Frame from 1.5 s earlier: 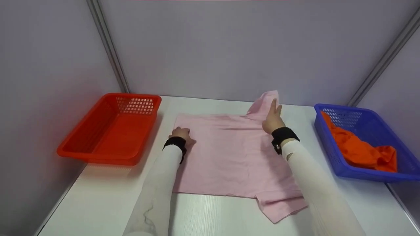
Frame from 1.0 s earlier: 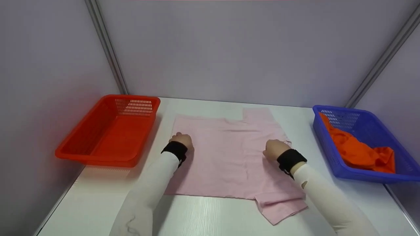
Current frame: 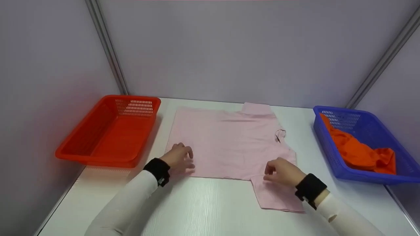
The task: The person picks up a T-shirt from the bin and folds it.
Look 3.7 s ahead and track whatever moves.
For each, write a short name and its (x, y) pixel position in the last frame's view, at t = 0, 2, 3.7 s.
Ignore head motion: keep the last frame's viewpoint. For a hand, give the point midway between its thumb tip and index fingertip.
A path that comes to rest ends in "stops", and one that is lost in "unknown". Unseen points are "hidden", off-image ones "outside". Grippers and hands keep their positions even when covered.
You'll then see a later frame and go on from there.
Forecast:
left hand: (191, 164) (174, 138) (166, 136)
right hand: (264, 176) (284, 142) unknown

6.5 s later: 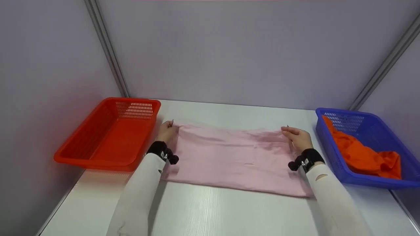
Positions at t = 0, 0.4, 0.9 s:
pink T-shirt: (235, 159) (235, 167) hidden
left hand: (175, 127) (177, 149) unknown
right hand: (281, 132) (285, 155) unknown

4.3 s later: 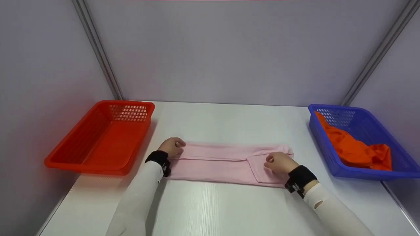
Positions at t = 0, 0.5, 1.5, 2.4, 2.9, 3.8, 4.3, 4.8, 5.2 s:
pink T-shirt: (230, 164) (226, 153) (235, 158) (234, 157) (234, 157) (234, 157) (234, 167) (235, 161) (235, 157)
left hand: (183, 148) (178, 147) (214, 165) (224, 180) (219, 207) (220, 197) (221, 213) (227, 158) (217, 151)
right hand: (265, 163) (253, 139) (246, 145) (243, 151) (249, 207) (255, 198) (258, 213) (251, 164) (248, 152)

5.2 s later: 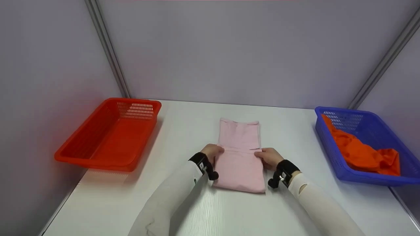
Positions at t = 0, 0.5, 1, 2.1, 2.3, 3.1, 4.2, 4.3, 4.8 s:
left hand: (222, 150) (224, 148) (225, 143) (223, 179) (227, 185) (221, 175) (221, 139) (224, 142) (221, 144)
right hand: (253, 153) (254, 154) (257, 149) (254, 182) (246, 181) (253, 179) (253, 146) stops

